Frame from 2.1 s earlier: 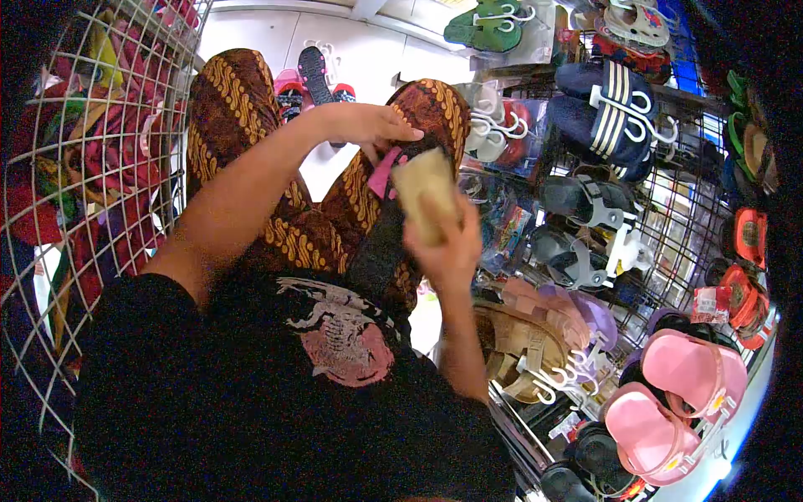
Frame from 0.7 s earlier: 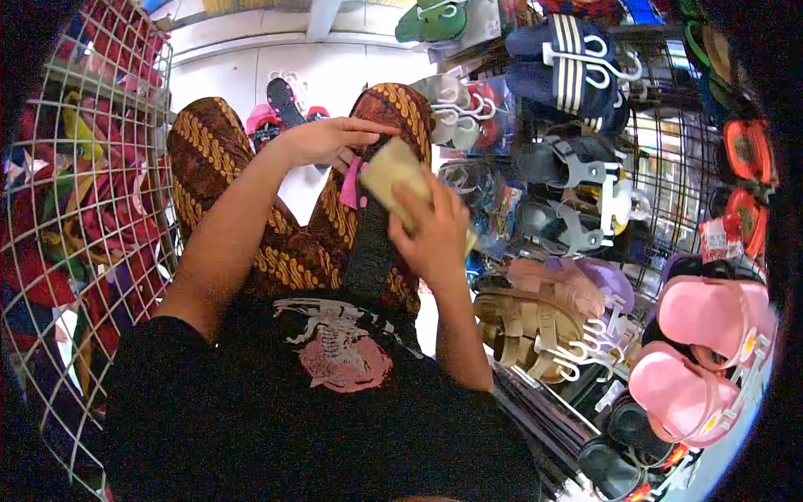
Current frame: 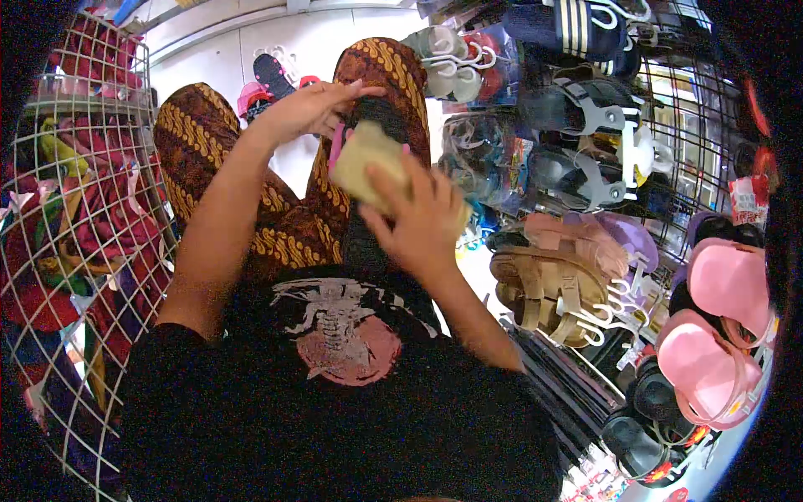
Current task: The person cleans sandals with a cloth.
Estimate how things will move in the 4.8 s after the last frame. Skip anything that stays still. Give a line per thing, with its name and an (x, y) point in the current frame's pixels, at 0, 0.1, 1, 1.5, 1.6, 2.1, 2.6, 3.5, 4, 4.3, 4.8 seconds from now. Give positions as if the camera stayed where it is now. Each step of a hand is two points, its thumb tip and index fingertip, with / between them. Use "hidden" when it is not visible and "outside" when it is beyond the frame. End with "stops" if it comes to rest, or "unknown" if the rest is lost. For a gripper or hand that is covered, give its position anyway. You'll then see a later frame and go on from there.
pink slide sandal with black sole: (369, 182) (371, 163) (366, 159) (371, 151) (371, 151) (372, 154) (377, 159) (376, 169) (409, 179) (407, 189) (346, 165)
folded yellowish cloth: (380, 172) (371, 205) (375, 174) (372, 189) (375, 193) (381, 171) (376, 156) (385, 59) (395, 29) (405, 32) (407, 32)
left hand: (357, 88)/(372, 93) (362, 87)/(379, 92) (349, 65)/(378, 90) (353, 62)/(382, 95) (355, 65)/(380, 96) (360, 59)/(386, 92) (355, 58)/(386, 99) (326, 52)/(375, 90) (422, 189)/(432, 130) (432, 192)/(430, 139) (356, 153)/(357, 101)
right hand: (373, 208)/(374, 169) (370, 238)/(367, 201) (380, 213)/(375, 175) (378, 227)/(372, 189) (382, 225)/(376, 185) (384, 207)/(387, 170) (380, 191)/(384, 152) (376, 79)/(400, 52) (384, 41)/(408, 26) (390, 43)/(416, 27) (395, 44)/(421, 31)

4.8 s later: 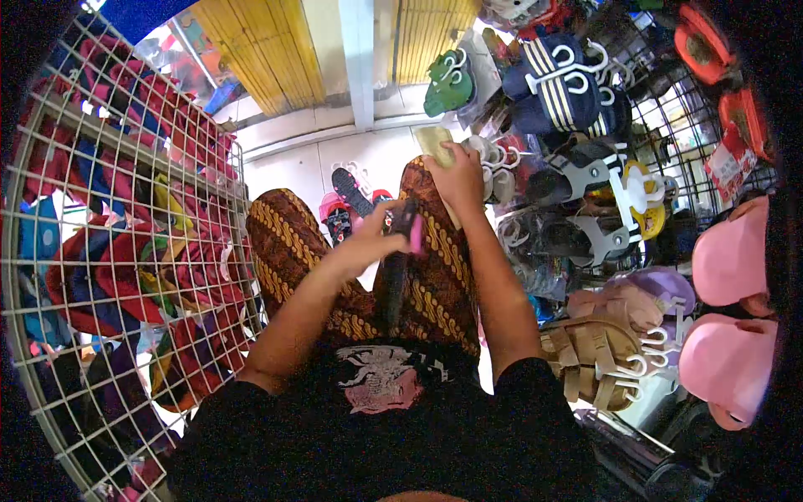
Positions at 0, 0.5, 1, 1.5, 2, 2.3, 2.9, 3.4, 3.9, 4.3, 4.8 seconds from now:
pink slide sandal with black sole: (398, 257) (340, 206) (317, 192) (312, 196) (310, 190) (312, 190) (316, 187) (318, 186) (334, 189) (321, 183) (334, 183)
folded yellowish cloth: (437, 148) (379, 180) (331, 220) (321, 241) (327, 214) (331, 209) (336, 204) (340, 204) (349, 200) (342, 201) (352, 196)
left hand: (404, 246)/(405, 208) (307, 174)/(342, 166) (277, 171)/(324, 151) (272, 174)/(316, 151) (271, 172)/(320, 154) (271, 172)/(319, 153) (276, 173)/(326, 150) (276, 171)/(331, 150) (300, 170)/(347, 157) (289, 166)/(331, 158) (306, 167)/(351, 163)
right hand: (429, 159)/(448, 145) (381, 205)/(381, 169) (340, 247)/(333, 216) (339, 258)/(324, 230) (339, 240)/(329, 209) (341, 233)/(336, 201) (341, 228)/(337, 195) (343, 224)/(340, 192) (343, 212)/(351, 181) (347, 231)/(347, 199) (349, 223)/(350, 191)

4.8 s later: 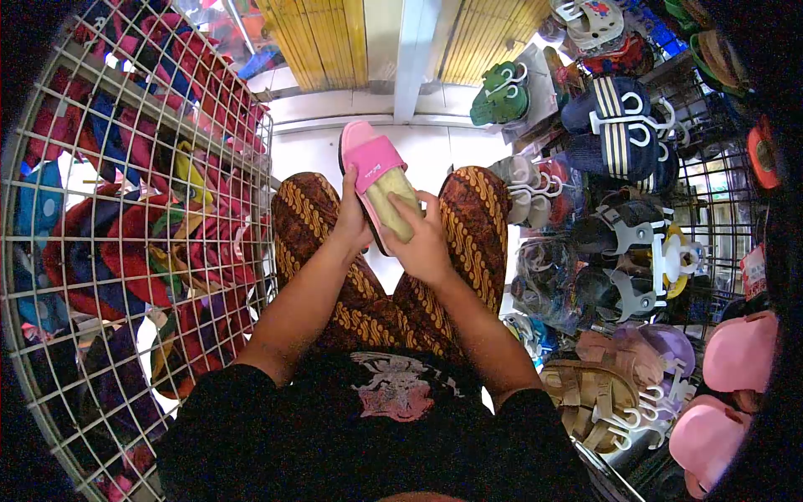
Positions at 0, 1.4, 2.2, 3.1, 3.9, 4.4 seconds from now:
pink slide sandal with black sole: (376, 183) (352, 182) (390, 195) (416, 233) (410, 230) (409, 229)
folded yellowish cloth: (395, 202) (412, 260) (467, 239) (470, 239) (451, 228) (453, 228)
left hand: (350, 162)/(397, 164) (317, 157)/(361, 154) (380, 186)/(406, 184) (416, 216)/(427, 214) (415, 249)/(411, 186) (423, 226)/(415, 186)
right hand: (387, 229)/(393, 196) (428, 309)/(423, 264) (496, 271)/(445, 231) (500, 233)/(454, 229) (436, 238)/(444, 219) (441, 232)/(444, 216)

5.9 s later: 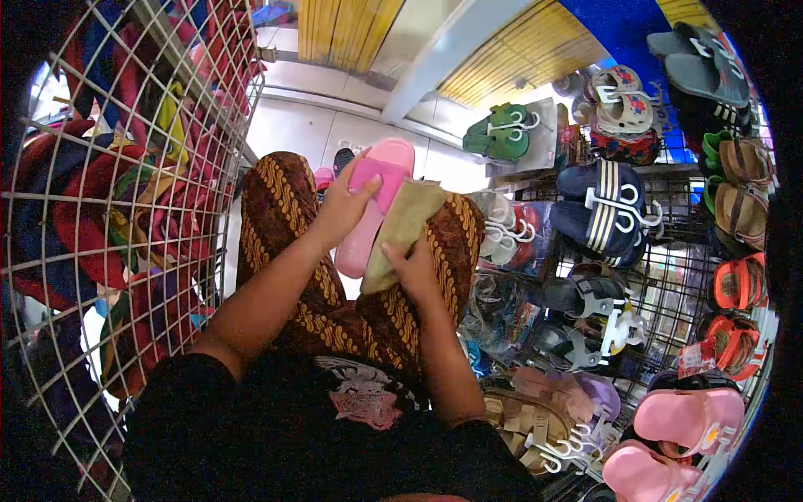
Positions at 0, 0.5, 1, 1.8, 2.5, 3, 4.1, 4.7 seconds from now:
pink slide sandal with black sole: (371, 205) (373, 199) (384, 218) (366, 233) (398, 231) (386, 248) (427, 324) (431, 324)
folded yellowish cloth: (401, 232) (407, 228) (425, 224) (427, 227) (436, 234) (434, 248) (480, 306) (471, 321)
left hand: (379, 179)/(369, 154) (382, 177)/(367, 148) (396, 192)/(389, 170) (399, 214)/(395, 192) (392, 265)/(393, 241) (406, 295)/(399, 253) (430, 351)/(441, 343) (437, 349)/(444, 338)
right hand: (385, 244)/(401, 223) (387, 238)/(419, 213) (396, 233)/(422, 216) (436, 218)/(422, 209) (449, 224)/(430, 213) (445, 231)/(425, 221) (472, 318)/(499, 305) (468, 319)/(489, 302)

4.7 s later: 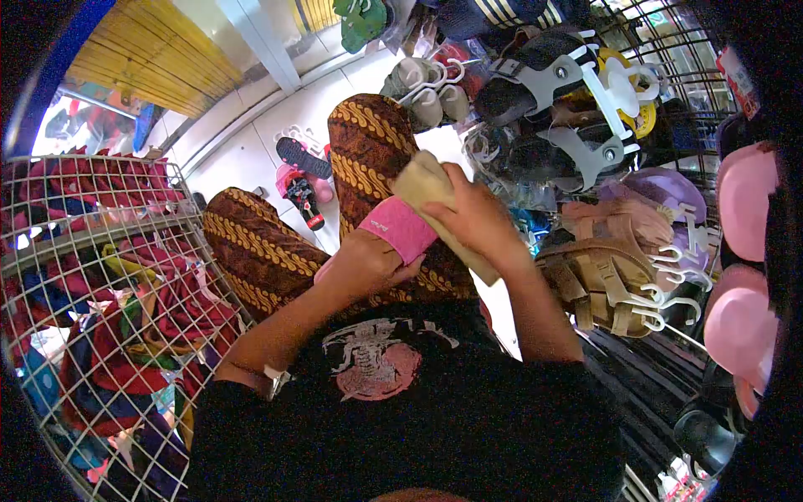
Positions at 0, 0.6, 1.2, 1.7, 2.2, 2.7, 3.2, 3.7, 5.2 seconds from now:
pink slide sandal with black sole: (389, 238) (386, 237) (379, 233) (369, 235) (374, 262) (369, 265) (380, 257) stops
folded yellowish cloth: (437, 203) (444, 212) (324, 105) (459, 188) (431, 234) (413, 251) (443, 218) (408, 261) (456, 211)
left hand: (417, 258)/(415, 243) (415, 260)/(411, 244) (411, 254)/(404, 240) (384, 242)/(389, 235) (335, 195)/(398, 191) (334, 202)/(378, 181) (328, 196)/(385, 184) (341, 201)/(398, 197) (328, 198)/(386, 186)
right hand: (428, 205)/(444, 169) (430, 209)/(455, 182) (318, 111)/(342, 80) (450, 160)/(460, 123) (418, 232)/(457, 184) (417, 292)/(411, 254) (439, 245)/(439, 212) (423, 286)/(418, 252) (447, 240)/(455, 204)

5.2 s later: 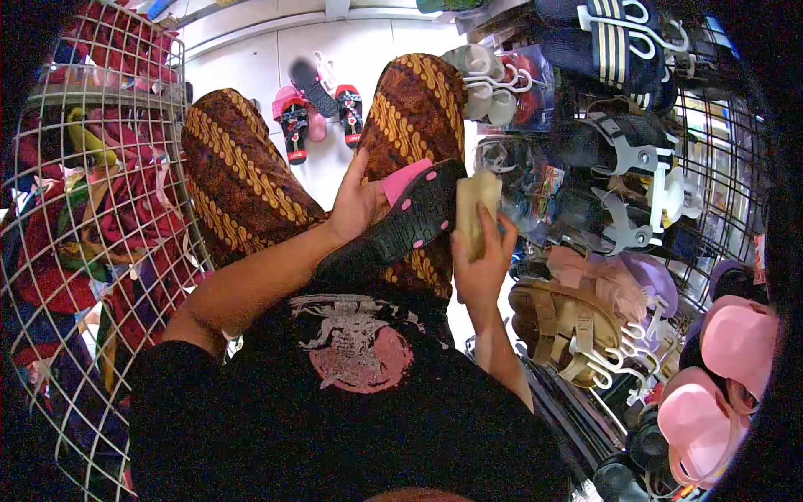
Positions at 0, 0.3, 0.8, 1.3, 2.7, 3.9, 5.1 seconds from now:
folded yellowish cloth: (477, 213) (460, 214) (441, 208) (467, 194) (448, 222) (470, 227) (472, 244)
left hand: (358, 144)/(427, 160) (369, 146)/(424, 152) (368, 148)/(410, 148) (377, 155)/(421, 162) (381, 152)/(419, 153) (379, 153)/(413, 156) (385, 152)/(422, 158)
right hand: (455, 237)/(480, 207) (432, 253)/(449, 216) (430, 244)/(443, 207) (447, 226)/(468, 191) (443, 250)/(460, 215) (452, 256)/(474, 214) (468, 246)/(479, 208)

